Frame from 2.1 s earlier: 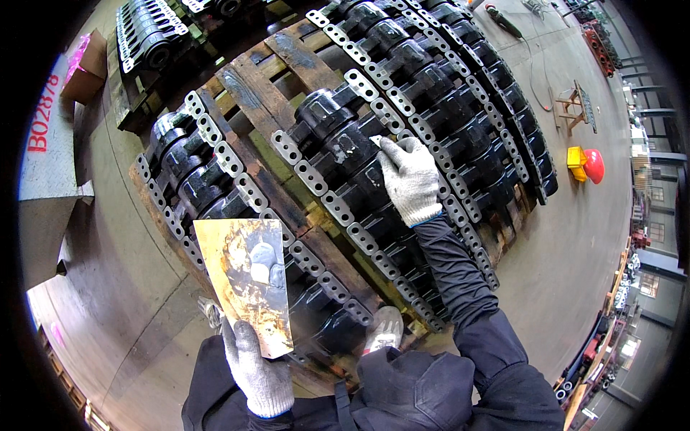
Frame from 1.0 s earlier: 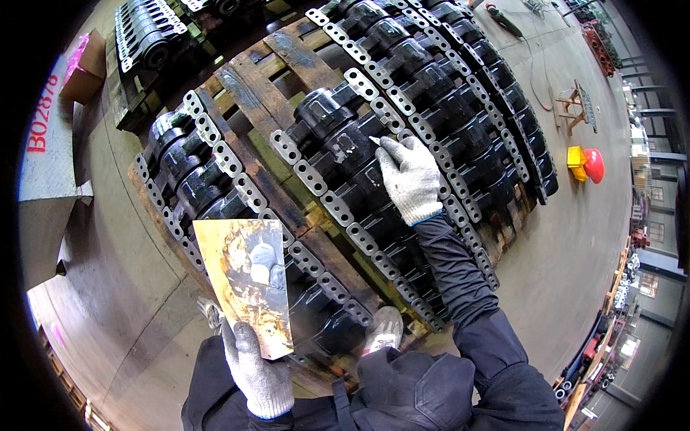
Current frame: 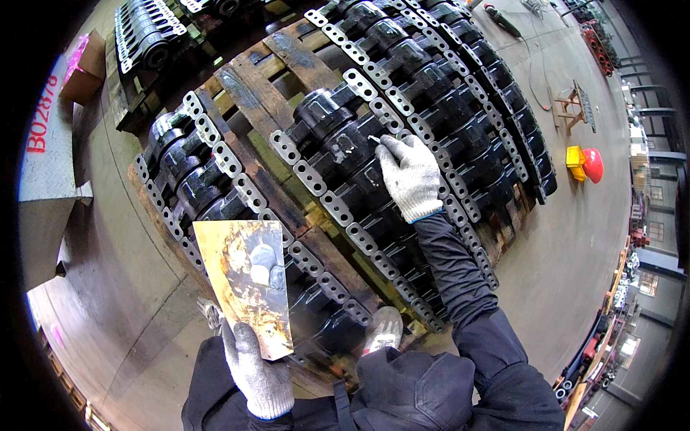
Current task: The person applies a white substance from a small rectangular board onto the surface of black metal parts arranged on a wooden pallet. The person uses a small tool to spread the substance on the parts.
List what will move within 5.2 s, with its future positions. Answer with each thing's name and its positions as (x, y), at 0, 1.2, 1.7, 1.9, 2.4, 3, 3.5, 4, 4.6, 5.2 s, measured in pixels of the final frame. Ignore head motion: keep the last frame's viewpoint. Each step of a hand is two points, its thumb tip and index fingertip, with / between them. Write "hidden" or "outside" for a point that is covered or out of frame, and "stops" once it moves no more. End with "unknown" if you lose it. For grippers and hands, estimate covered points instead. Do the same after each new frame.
small metal scraper blade: (376, 140) (374, 141) (382, 140) (382, 140) (368, 132) (356, 134) (365, 133) (362, 132) (358, 132) (387, 135)
right hand: (379, 151)/(385, 142) (376, 149)/(382, 141) (389, 145)/(388, 141) (389, 144)/(387, 141) (369, 139)/(375, 131) (359, 150)/(364, 140) (366, 145)/(370, 137) (363, 138)/(370, 139) (362, 138)/(367, 134) (393, 144)/(395, 138)

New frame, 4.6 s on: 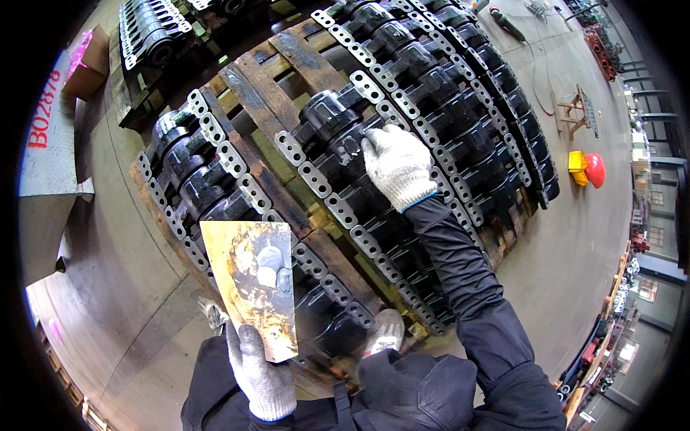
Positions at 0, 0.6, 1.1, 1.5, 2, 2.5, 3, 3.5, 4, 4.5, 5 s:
small metal scraper blade: (364, 134) (394, 138) (386, 140) (388, 138) (385, 141) (384, 143) (381, 147) (380, 145) (379, 147) (384, 143) (387, 146)
right hand: (368, 140)/(372, 136) (399, 147)/(401, 141) (393, 148)/(393, 141) (398, 150)/(401, 142) (391, 153)/(394, 145) (388, 155)/(392, 147) (387, 159)/(391, 149) (386, 159)/(388, 150) (388, 158)/(390, 151) (394, 150)/(395, 143) (395, 154)/(396, 146)

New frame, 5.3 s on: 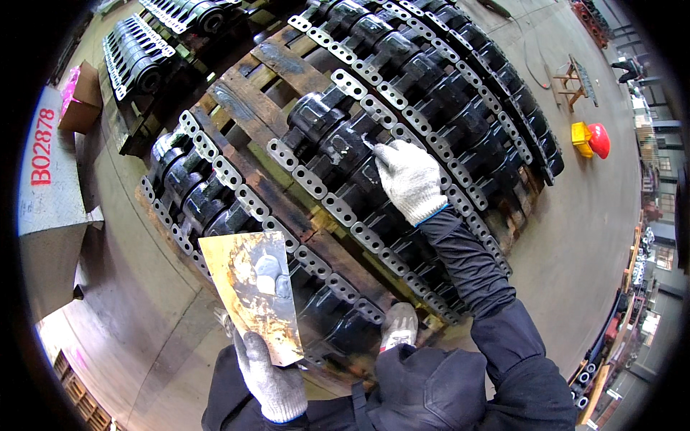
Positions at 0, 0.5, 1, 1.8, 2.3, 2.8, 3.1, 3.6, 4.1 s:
small metal scraper blade: (371, 145) (367, 155) (301, 278) (295, 293) (312, 283) (385, 148) (379, 143) (373, 145) (372, 146)
right hand: (380, 159)/(380, 150) (380, 170)/(380, 157) (331, 290)/(316, 276) (324, 303)/(308, 291) (333, 287)/(325, 276) (394, 157)/(396, 149) (387, 152)/(390, 143) (379, 157)/(382, 148) (377, 158)/(379, 150)

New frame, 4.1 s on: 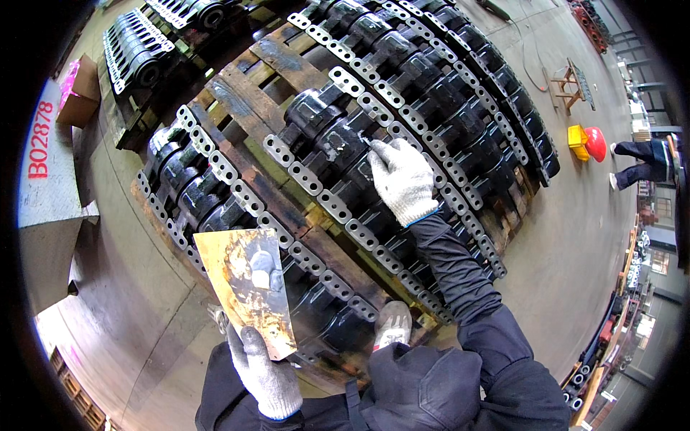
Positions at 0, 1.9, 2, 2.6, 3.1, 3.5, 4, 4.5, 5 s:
right hand: (372, 156)/(375, 147) (369, 162)/(372, 149) (371, 159)/(374, 148) (384, 140)/(386, 143) (388, 135)/(388, 133) (374, 152)/(377, 146) (377, 148)/(382, 139) (369, 159)/(370, 148) (377, 144)/(380, 140)

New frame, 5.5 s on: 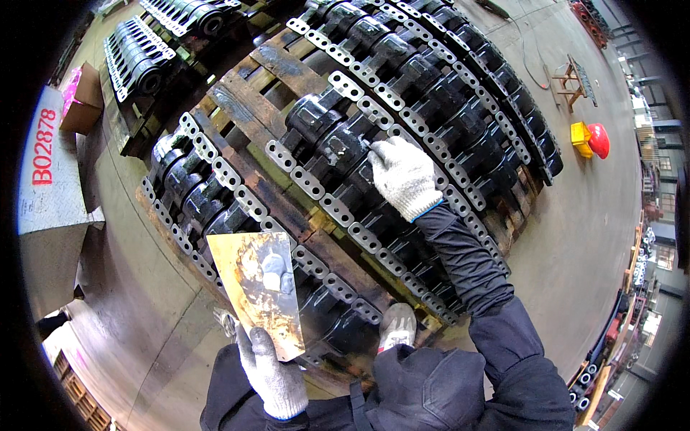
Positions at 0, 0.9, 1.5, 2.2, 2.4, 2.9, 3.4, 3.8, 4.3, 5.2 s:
stained putty mixing board: (261, 290) (262, 288) (263, 291) (262, 290) (262, 290) (257, 288) (243, 286) (251, 293) (253, 294) (257, 297)
small metal scraper blade: (368, 145) (369, 142) (371, 145) (380, 138) (374, 141) (405, 134) (414, 181) (369, 182) (363, 181) (352, 189)
right hand: (372, 155)/(376, 150) (376, 151)/(379, 145) (379, 151)/(381, 145) (387, 145)/(389, 140) (380, 148)/(383, 142) (416, 145)/(416, 137) (425, 194)/(424, 188) (380, 192)/(381, 182) (374, 185)/(377, 180) (367, 199)/(365, 185)

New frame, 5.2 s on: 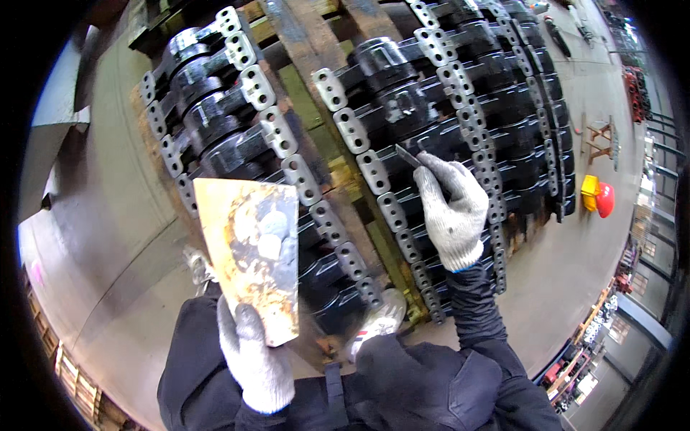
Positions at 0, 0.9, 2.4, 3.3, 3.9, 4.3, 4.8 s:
small metal scraper blade: (408, 156) (297, 255) (418, 145) (413, 144) (416, 142) (420, 142) (407, 144)
right hand: (420, 173)/(424, 157) (333, 277)/(317, 255) (431, 165)/(430, 146) (430, 165)/(425, 147) (434, 161)/(429, 143) (436, 159)/(431, 142) (427, 158)/(415, 143)

